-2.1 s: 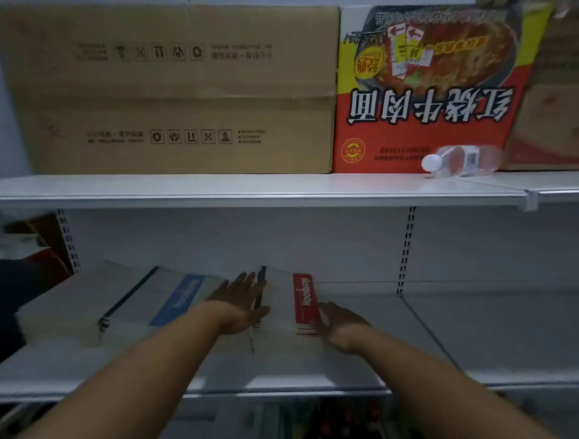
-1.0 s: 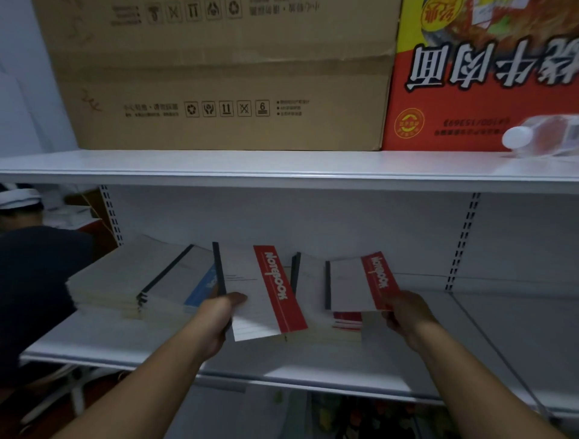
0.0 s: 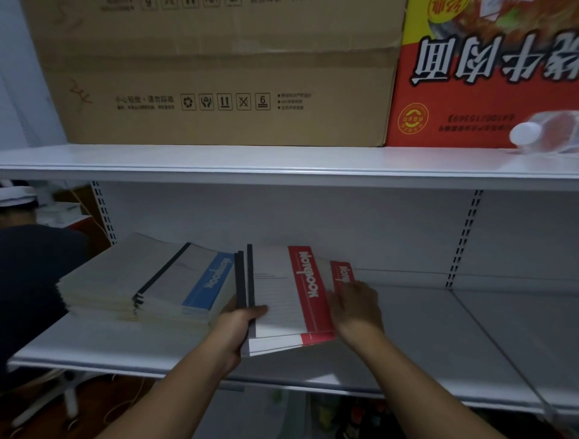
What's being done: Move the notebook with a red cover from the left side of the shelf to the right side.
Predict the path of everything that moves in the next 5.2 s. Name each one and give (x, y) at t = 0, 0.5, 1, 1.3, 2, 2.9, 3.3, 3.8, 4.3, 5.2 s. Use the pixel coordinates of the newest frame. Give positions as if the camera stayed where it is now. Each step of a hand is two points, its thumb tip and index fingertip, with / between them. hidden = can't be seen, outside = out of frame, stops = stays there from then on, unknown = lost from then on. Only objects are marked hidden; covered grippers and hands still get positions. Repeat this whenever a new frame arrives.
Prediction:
bunch of red-striped notebooks: (286, 296) (358, 297) outside outside outside outside outside stops
bunch of red-striped notebooks: hidden hidden (321, 288) (321, 288) (321, 288) (321, 288) (321, 288) (321, 288) (321, 288) (296, 289)
left hand: (269, 311)/(267, 295) (313, 295)/(313, 280) outside outside outside outside outside outside/(553, 348) (415, 342)/(384, 308) (291, 302)/(285, 281)
right hand: (332, 290)/(337, 291) (425, 315)/(416, 315) outside outside outside outside outside outside (398, 320)/(386, 319) (339, 288)/(331, 293)

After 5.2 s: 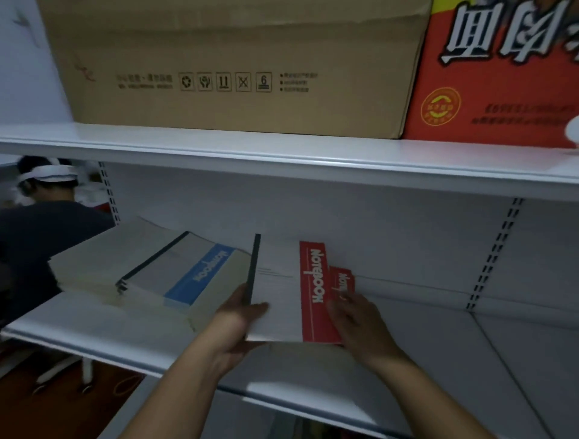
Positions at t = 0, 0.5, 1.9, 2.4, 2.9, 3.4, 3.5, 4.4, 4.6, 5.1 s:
bunch of red-striped notebooks: (289, 291) (304, 298) (329, 316) outside outside outside outside outside outside outside
left hand: (272, 309)/(271, 284) (254, 306)/(250, 283) (291, 325)/(292, 289) outside outside outside outside outside outside outside
right hand: (329, 299)/(321, 302) (357, 309)/(345, 311) (467, 352)/(463, 336) outside outside outside outside outside outside outside

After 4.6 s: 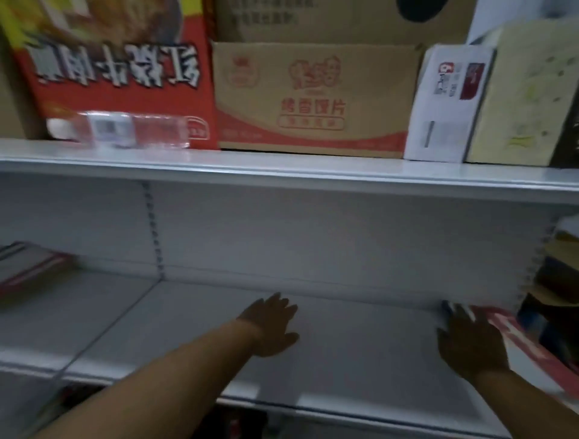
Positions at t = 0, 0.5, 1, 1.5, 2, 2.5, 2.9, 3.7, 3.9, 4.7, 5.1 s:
bunch of red-striped notebooks: outside outside outside outside outside outside outside outside outside (297, 390) (454, 366)
left hand: (300, 330)/(298, 296) outside/(9, 314) outside outside outside outside outside outside outside/(0, 298) (286, 398)/(303, 376) (422, 369)/(435, 372)
right hand: (437, 322)/(451, 323) outside/(12, 361) outside outside (1, 278)/outside outside/(27, 272) outside outside (21, 323)/(15, 320) outside/(347, 417) (524, 432)/(524, 405)

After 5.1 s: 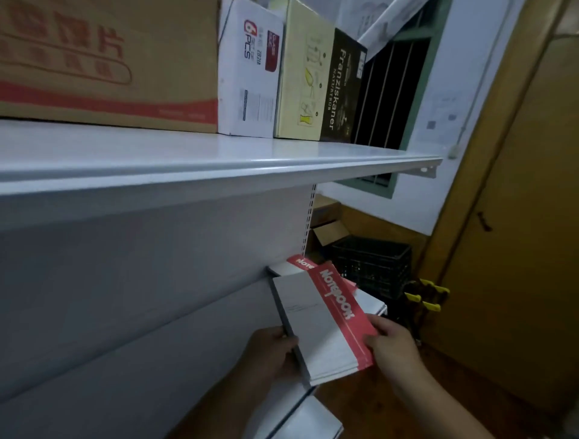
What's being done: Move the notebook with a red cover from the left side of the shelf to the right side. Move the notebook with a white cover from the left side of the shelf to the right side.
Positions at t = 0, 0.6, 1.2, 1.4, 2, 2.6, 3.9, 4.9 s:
bunch of red-striped notebooks: (323, 321) (302, 285) (309, 273) stops
left hand: (298, 339)/(307, 335) (310, 287)/(310, 293) (128, 435)/(91, 387) outside unknown
right hand: (366, 337)/(357, 318) (342, 276)/(337, 271) (288, 302)/(280, 291) outside unknown

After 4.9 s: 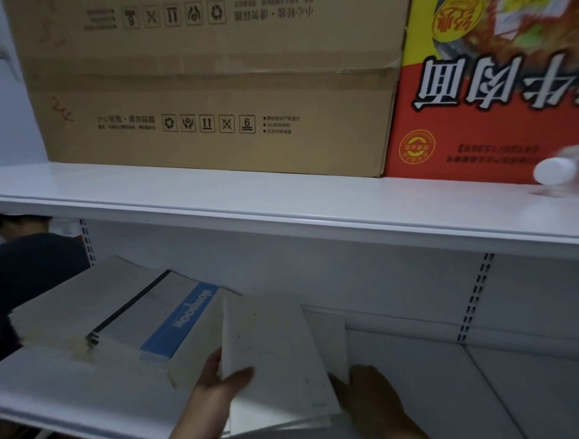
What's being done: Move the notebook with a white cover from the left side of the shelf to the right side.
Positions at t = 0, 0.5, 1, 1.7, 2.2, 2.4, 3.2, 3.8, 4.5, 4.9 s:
bunch of white notebooks: (276, 362) hidden hidden outside outside outside outside stops
bunch of white notebooks: hidden hidden hidden hidden hidden hidden (308, 353) (308, 353) (331, 359) (273, 339)

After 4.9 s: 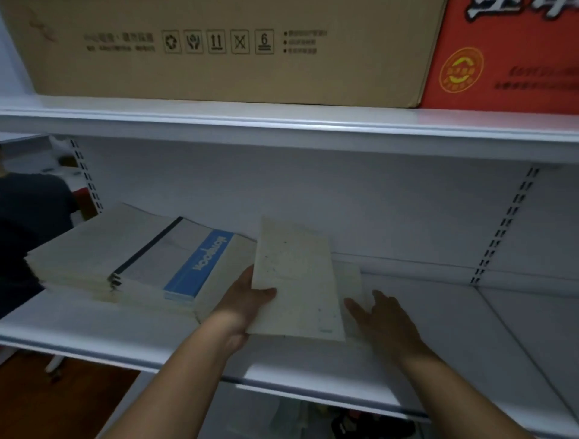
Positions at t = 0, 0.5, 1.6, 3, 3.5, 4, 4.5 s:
bunch of white notebooks: (295, 281) (285, 281) (297, 288) outside outside stops
left hand: (277, 288)/(278, 265) (257, 289)/(260, 267) (266, 304)/(265, 277) outside outside outside outside
right hand: (349, 300)/(367, 296) (411, 302)/(420, 309) (416, 309)/(412, 301) outside outside outside outside

